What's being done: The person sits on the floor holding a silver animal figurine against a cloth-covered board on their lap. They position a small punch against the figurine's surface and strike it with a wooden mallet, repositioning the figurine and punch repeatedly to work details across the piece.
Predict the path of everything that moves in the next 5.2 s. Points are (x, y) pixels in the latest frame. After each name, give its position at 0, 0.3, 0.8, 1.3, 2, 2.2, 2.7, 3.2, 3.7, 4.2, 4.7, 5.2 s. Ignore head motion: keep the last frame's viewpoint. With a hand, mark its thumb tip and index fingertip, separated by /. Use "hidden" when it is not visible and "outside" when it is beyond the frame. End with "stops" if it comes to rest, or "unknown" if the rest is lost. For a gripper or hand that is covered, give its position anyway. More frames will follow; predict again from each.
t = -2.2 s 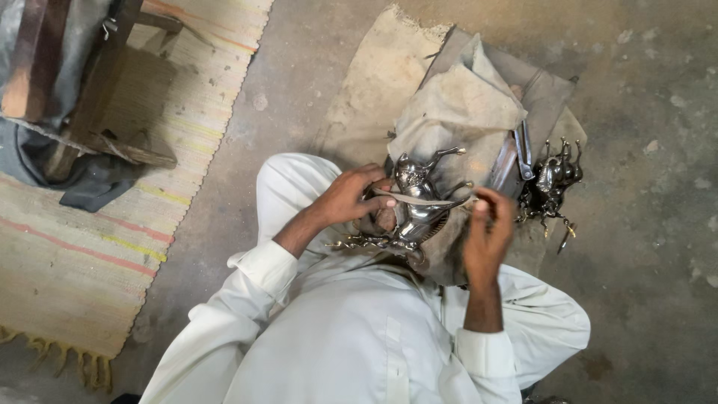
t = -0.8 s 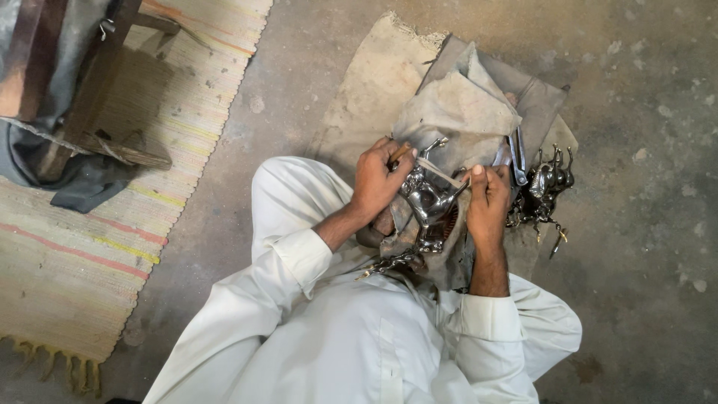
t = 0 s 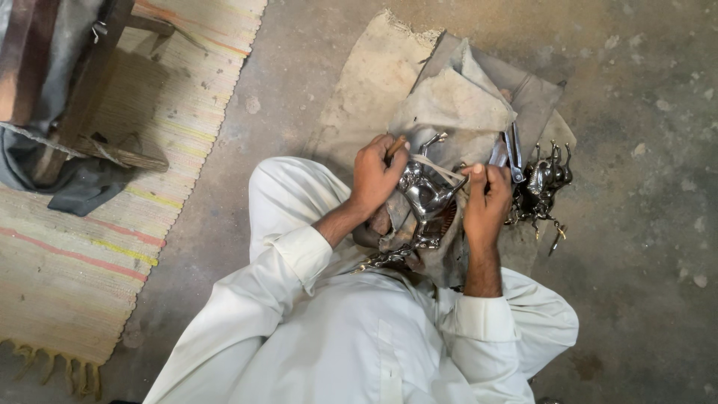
small brown-handled punch: (394, 148) (381, 152) (357, 188) (353, 181) (351, 177) (351, 176) (342, 146) (354, 155) (414, 158) (415, 172) (452, 175) (423, 161)
dark wooden mallet stick: hidden hidden hidden hidden hidden hidden hidden hidden (537, 246) (505, 164) (556, 203) (531, 193)
left hand: (404, 146)/(396, 156) (395, 149)/(391, 155) (373, 193)/(370, 184) (367, 178)/(364, 176) (376, 196)/(381, 174) (370, 175)/(365, 172) (348, 147)/(352, 138) (367, 171)/(362, 150) (424, 183)/(417, 163) (429, 187)/(418, 168) (442, 194)/(443, 174) (429, 185)/(420, 162)
right hand: (478, 165)/(470, 172) (465, 190)/(475, 174) (455, 251)/(478, 231) (459, 246)/(471, 235) (460, 239)/(466, 237) (460, 241)/(465, 240) (492, 223)/(480, 225) (497, 216)/(482, 213) (525, 250)/(516, 232) (507, 186)/(527, 151) (559, 218)/(573, 190) (527, 220)/(548, 189)

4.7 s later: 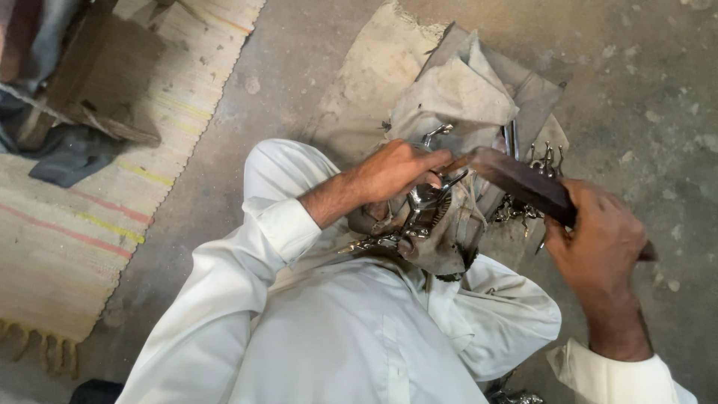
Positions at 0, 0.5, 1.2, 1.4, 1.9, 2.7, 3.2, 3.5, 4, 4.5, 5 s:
small brown-handled punch: (451, 166) (423, 151) (441, 162) (447, 165) (459, 186) (459, 190) (443, 181) (428, 168) (400, 163) (401, 160) (413, 151)
dark wooden mallet stick: (550, 199) (526, 189) (554, 183) (553, 185) (536, 229) (568, 252) (602, 228) (551, 193) (537, 157) (536, 157) (521, 142)
left hand: (440, 185)/(442, 165) (428, 175)/(420, 152) (437, 181)/(433, 160) (426, 183)/(431, 170) (428, 188)/(451, 181) (433, 193)/(457, 183) (411, 182)/(438, 175) (415, 181)/(429, 160) (414, 180)/(406, 164) (415, 180)/(400, 167) (423, 173)/(408, 155)
right hand: (552, 214)/(568, 187) (521, 214)/(543, 185) (556, 201)/(560, 160) (558, 217)/(570, 185) (539, 242)/(558, 224) (532, 251)/(554, 250) (549, 231)/(574, 221) (546, 203)/(550, 168) (528, 172)/(514, 136) (533, 165)/(519, 134) (529, 163)/(536, 125)

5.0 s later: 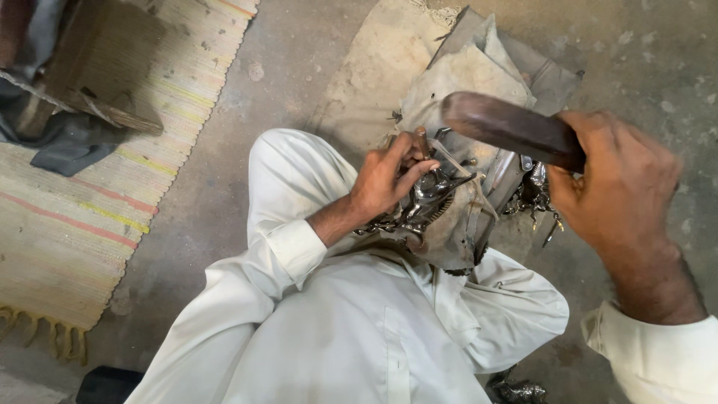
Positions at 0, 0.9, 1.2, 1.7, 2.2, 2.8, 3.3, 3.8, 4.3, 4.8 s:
small brown-handled punch: (423, 144) (464, 156) (469, 163) (476, 193) (477, 175) (464, 164) (451, 153) (420, 147) (449, 151) (462, 170)
dark wooden mallet stick: (538, 137) (582, 189) (632, 182) (551, 243) (556, 239) (557, 205) (563, 182) (534, 127) (532, 165) (552, 199)
left hand: (433, 166)/(418, 147) (444, 175)/(451, 157) (448, 179)/(459, 159) (451, 197)/(472, 185) (450, 185)/(466, 168) (430, 178)/(451, 162) (439, 173)/(438, 155) (429, 167)/(413, 154) (441, 173)/(459, 141) (424, 169)/(456, 161)
right hand: (546, 159)/(556, 120) (576, 196)/(586, 161) (578, 206)/(609, 191) (535, 247)/(558, 248) (527, 242)/(556, 233) (558, 220)/(570, 193) (569, 201)/(572, 167) (568, 157)/(567, 128) (522, 199)/(546, 179) (559, 220)/(573, 195)

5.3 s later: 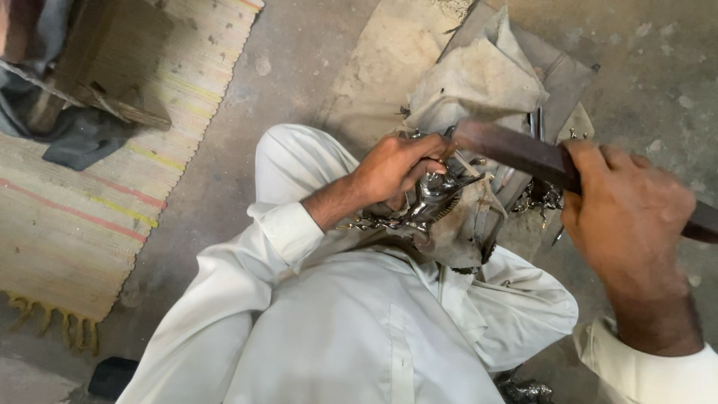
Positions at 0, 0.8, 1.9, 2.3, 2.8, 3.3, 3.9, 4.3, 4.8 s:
small brown-handled punch: (447, 150) (435, 153) (483, 190) (477, 204) (468, 162) (373, 179) (433, 221) (382, 154) (394, 142)
dark wooden mallet stick: (572, 174) (555, 161) (570, 242) (569, 268) (505, 252) (483, 245) (473, 248) (442, 237) (477, 250)
left hand: (429, 166)/(446, 151) (440, 174)/(426, 157) (456, 190)/(478, 183) (452, 200)/(471, 194) (443, 168)/(473, 160) (381, 196)/(383, 178) (440, 246)/(444, 230) (400, 174)/(396, 155) (402, 166)/(399, 151)
right hand: (572, 188)/(578, 141) (559, 177)/(573, 150) (551, 249)/(574, 245) (528, 261)/(549, 257) (486, 270)/(503, 262) (458, 249)/(466, 241) (446, 245)/(455, 235) (421, 242)/(452, 229) (447, 246)/(472, 232)

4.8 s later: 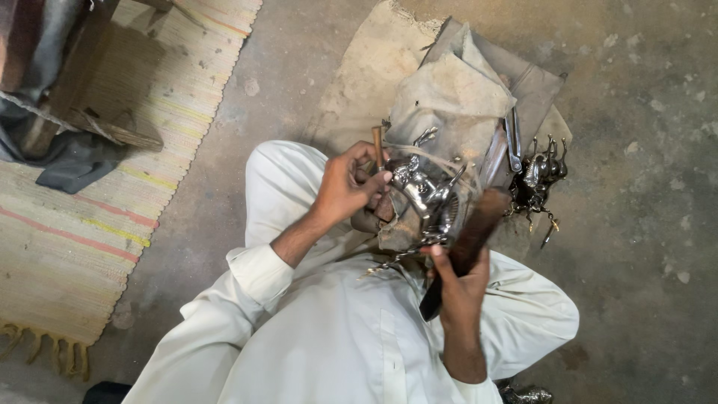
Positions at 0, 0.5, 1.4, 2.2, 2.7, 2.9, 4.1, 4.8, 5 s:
silver deer figurine: (427, 193) (452, 192) (449, 191) (450, 190) (447, 188) (447, 185) (448, 200) stops
small brown-handled punch: (379, 151) (396, 153) (394, 264) (389, 223) (386, 195) (400, 167) (468, 191) (464, 201) (465, 192)
dark wooden mallet stick: (466, 251) (497, 256) (500, 246) (495, 243) (492, 243) (484, 242) (503, 257) (551, 253) (539, 258)
left hand: (388, 174)/(384, 160) (404, 177)/(404, 161) (387, 251)/(399, 244) (401, 229)/(410, 207) (385, 210)/(389, 177) (410, 182)/(410, 151) (444, 200)/(455, 184) (440, 198)/(452, 192) (442, 194)/(452, 183)
right hand: (436, 249)/(460, 235) (473, 246)/(481, 239) (478, 237)/(474, 236) (479, 233)/(475, 244) (471, 233)/(469, 241) (465, 232)/(462, 240) (479, 262)/(488, 246) (540, 265)/(557, 245) (532, 272)/(552, 249)

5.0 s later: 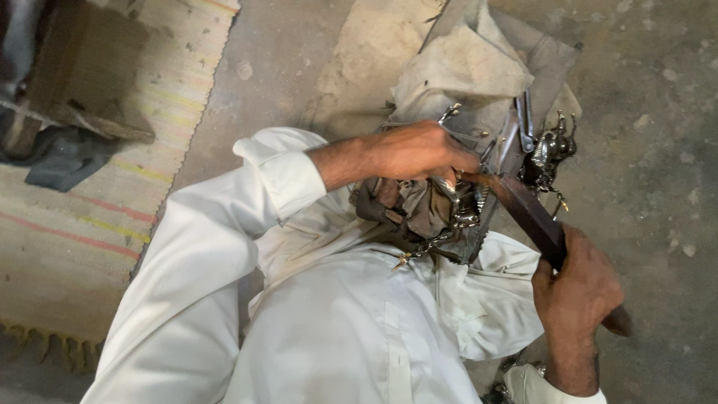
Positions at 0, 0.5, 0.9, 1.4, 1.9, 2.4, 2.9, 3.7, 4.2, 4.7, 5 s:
small brown-handled punch: (476, 178) (485, 170) (481, 182) (480, 174) (442, 134) (444, 139) (472, 166) (484, 184) (440, 142) (450, 152) (467, 158)
dark wooden mallet stick: (552, 244) (534, 235) (558, 228) (566, 225) (547, 202) (560, 135) (597, 189) (579, 229) (554, 177) (558, 160) (582, 179)
left hand: (451, 181)/(462, 169) (457, 184)/(477, 165) (453, 182)/(471, 173) (449, 171)/(468, 166) (447, 160)/(434, 142) (448, 165)/(440, 145) (436, 173)/(463, 161) (451, 180)/(477, 174) (445, 167)/(437, 140) (449, 167)/(455, 146) (451, 174)/(468, 151)
right hand: (544, 258)/(565, 234) (511, 249)/(527, 234) (558, 252)/(576, 226) (570, 243)/(591, 213) (539, 230)/(560, 205) (583, 171)/(579, 122) (593, 208)/(609, 187) (587, 243)/(601, 225) (569, 198)/(584, 180) (587, 195)/(595, 151) (597, 205)/(611, 194)

